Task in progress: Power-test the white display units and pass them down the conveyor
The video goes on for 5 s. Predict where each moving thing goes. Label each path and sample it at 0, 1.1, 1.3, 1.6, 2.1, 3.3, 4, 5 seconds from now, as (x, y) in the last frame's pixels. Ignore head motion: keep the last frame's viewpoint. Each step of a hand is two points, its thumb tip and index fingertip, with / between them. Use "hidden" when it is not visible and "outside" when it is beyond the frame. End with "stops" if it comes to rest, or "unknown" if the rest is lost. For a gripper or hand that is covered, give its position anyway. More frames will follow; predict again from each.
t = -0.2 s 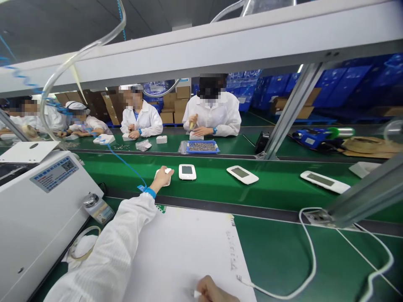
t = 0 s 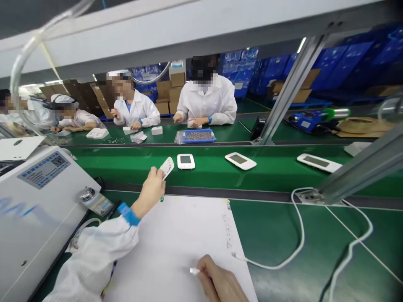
white display unit: (166, 169) (173, 243) (175, 243) (175, 245) (175, 252) (187, 247) stops
white power cable: (340, 268) (318, 294) (319, 294) stops
left hand: (163, 170)/(164, 170) (166, 232)/(165, 239) (168, 233)/(167, 236) (167, 234)/(167, 237) (165, 241)/(166, 245) (187, 279)/(174, 227) (188, 279)/(169, 225) (188, 279)/(168, 225)
right hand: (201, 269)/(200, 280) (205, 270)/(204, 277) (204, 272)/(203, 281) (203, 274)/(203, 284) (202, 272)/(199, 289) (201, 268)/(201, 254) stops

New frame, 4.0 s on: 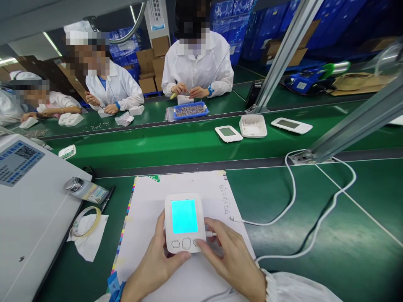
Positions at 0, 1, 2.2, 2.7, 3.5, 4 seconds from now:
left hand: (190, 248)/(166, 204) (189, 248)/(165, 204) (189, 246)/(164, 204) (183, 238)/(164, 205) (182, 235)/(167, 205) (179, 235)/(168, 205)

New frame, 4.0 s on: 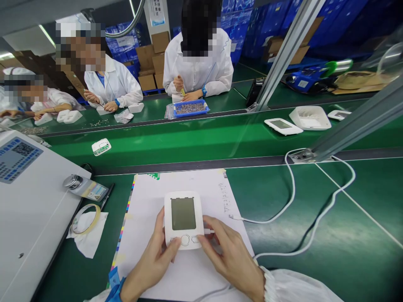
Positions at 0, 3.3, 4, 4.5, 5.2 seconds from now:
white display unit: (184, 220) (225, 118) stops
white display unit: (101, 147) hidden (225, 183) (230, 186) (229, 189)
white power cable: (312, 237) (330, 226) stops
white power cable: (294, 195) (307, 196) (318, 192) (315, 184) (311, 184)
right hand: (201, 234)/(197, 222) (241, 215)/(236, 221) (247, 207)/(247, 217) (242, 204)/(232, 209) (238, 205)/(235, 219)

